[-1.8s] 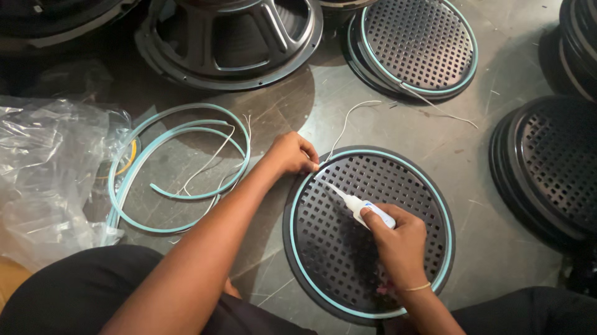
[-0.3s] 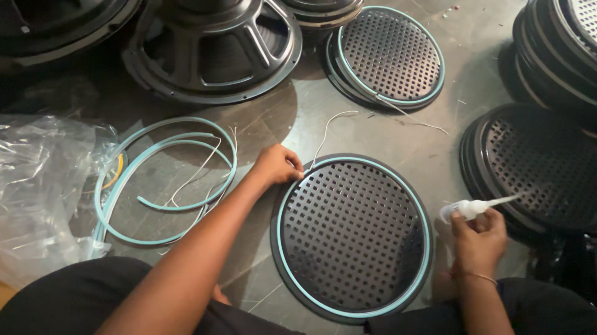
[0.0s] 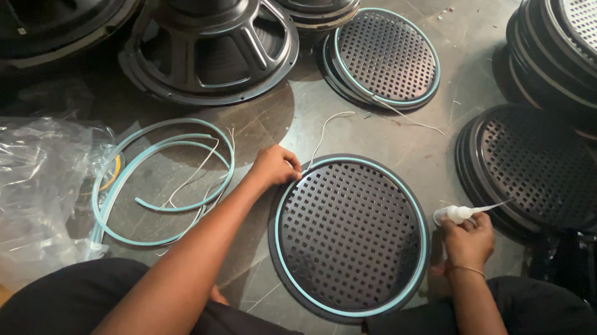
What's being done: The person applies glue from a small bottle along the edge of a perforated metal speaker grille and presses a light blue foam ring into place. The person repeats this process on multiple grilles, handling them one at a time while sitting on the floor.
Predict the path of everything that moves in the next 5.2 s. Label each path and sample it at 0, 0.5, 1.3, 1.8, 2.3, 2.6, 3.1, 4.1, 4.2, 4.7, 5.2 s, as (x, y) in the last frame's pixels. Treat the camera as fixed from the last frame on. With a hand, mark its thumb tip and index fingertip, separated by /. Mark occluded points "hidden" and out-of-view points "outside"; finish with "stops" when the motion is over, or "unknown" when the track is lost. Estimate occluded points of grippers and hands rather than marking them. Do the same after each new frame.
small white glue bottle: (451, 216) (450, 214) (450, 215) (425, 202) (353, 224) (344, 226) (338, 222) (335, 222) (336, 222) (334, 223) (330, 231)
right hand: (443, 218)/(462, 208) (445, 232)/(444, 235) (445, 224)/(461, 211) (419, 211)/(424, 195) (356, 223)/(352, 218) (348, 224)/(345, 220) (339, 221)/(338, 219) (339, 219)/(336, 217) (340, 219)/(337, 217) (338, 220)/(334, 219) (335, 229)/(331, 229)

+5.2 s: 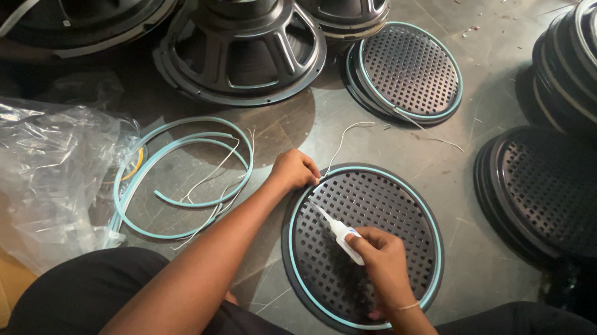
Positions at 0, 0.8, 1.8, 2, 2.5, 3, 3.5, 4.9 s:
small white glue bottle: (348, 240) (349, 257) (477, 236) (468, 239) (469, 232) stops
right hand: (351, 238)/(346, 239) (353, 254)/(347, 255) (464, 238)/(480, 232) (457, 243)/(472, 238) (470, 253)/(467, 257) (444, 259)/(437, 264) (432, 246)/(437, 255) (435, 239)/(442, 259)

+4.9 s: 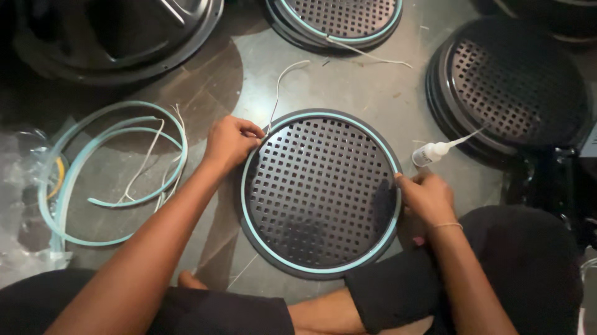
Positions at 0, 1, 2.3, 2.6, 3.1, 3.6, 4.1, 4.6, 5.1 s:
perforated grille with blue ring: (321, 193) (321, 193) (321, 193) (321, 193) (321, 193) (321, 193) (319, 198) (308, 188) (292, 205)
left hand: (257, 142)/(261, 133) (258, 141)/(265, 134) (262, 144)/(263, 138) (260, 143)/(265, 138) (259, 144)/(265, 137) (264, 144)/(264, 138) (244, 148)/(240, 144) (243, 112)/(245, 114) (223, 95)/(231, 99)
right hand: (398, 175)/(410, 192) (400, 169)/(406, 189) (402, 174)/(414, 187) (401, 176)/(412, 189) (399, 174)/(412, 186) (400, 177)/(411, 192) (405, 179)/(409, 197) (397, 186)/(393, 198) (380, 193)/(373, 212)

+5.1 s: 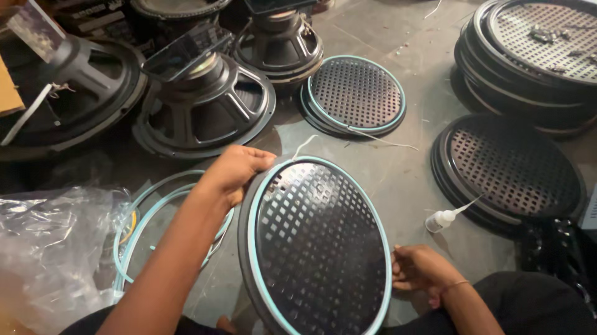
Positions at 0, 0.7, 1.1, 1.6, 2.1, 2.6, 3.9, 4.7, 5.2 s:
perforated grille with blue ring: (319, 249) (308, 238) (308, 234) (302, 214) (304, 206) (310, 205) (344, 218) (303, 217) (334, 214)
left hand: (274, 159)/(278, 162) (268, 149)/(277, 155) (274, 145)/(283, 150) (278, 131)/(287, 139) (276, 133)/(279, 139) (281, 139)/(283, 137) (267, 162)/(272, 160) (246, 149)/(254, 141) (249, 170)/(256, 159)
right hand: (397, 247)/(391, 264) (382, 255)/(378, 265) (381, 258)/(376, 267) (370, 268)/(371, 276) (367, 258)/(368, 266) (363, 245)/(361, 253) (445, 211)/(436, 209) (406, 219)/(387, 229) (461, 216)/(438, 207)

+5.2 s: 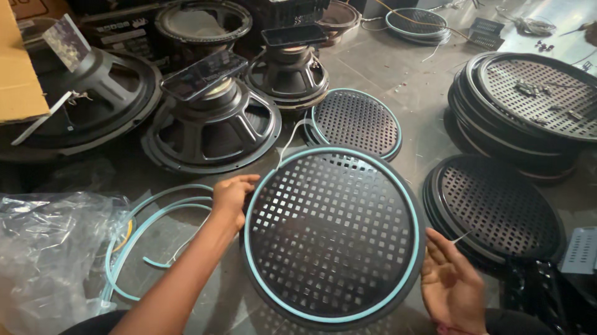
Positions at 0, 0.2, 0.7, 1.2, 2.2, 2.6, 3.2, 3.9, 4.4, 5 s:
small white glue bottle: (441, 254) (441, 254) (441, 254) (441, 254) (441, 254) (441, 254) (434, 249) (465, 252) (467, 260) (467, 260)
perforated grille with blue ring: (332, 236) (327, 243) (343, 227) (372, 142) (369, 116) stops
left hand: (251, 188)/(259, 178) (252, 192)/(260, 183) (268, 168)/(273, 162) (284, 182)/(284, 179) (287, 205)/(289, 203) (303, 215)/(302, 214) (451, 264)/(452, 264) (483, 259)/(477, 238) (428, 202)/(434, 211) (432, 174)/(440, 188)
right hand: (452, 246)/(430, 236) (430, 244)/(419, 239) (431, 245)/(410, 237) (419, 169)/(412, 165) (442, 176)/(434, 182) (526, 224)/(530, 224) (536, 220)/(538, 222) (520, 225)/(524, 222) (576, 222)/(570, 221) (545, 224)/(541, 222)

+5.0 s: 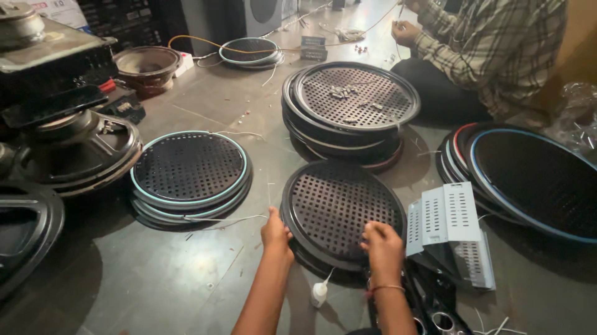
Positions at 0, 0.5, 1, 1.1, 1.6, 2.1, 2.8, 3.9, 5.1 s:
plain black perforated grille: (343, 208) (345, 199) (340, 183) (329, 179) (126, 308) outside outside outside outside
left hand: (271, 205)/(286, 215) (304, 193)/(306, 185) (289, 170)/(287, 167) (271, 168)/(271, 164) outside/(30, 295) outside outside outside unknown
right hand: (369, 225)/(368, 222) (366, 223)/(371, 223) (434, 235)/(437, 228) (434, 237)/(436, 231) (410, 237)/(408, 231) (208, 334)/(213, 300) (240, 312)/(254, 293) (241, 309)/(252, 290) outside/(175, 312)

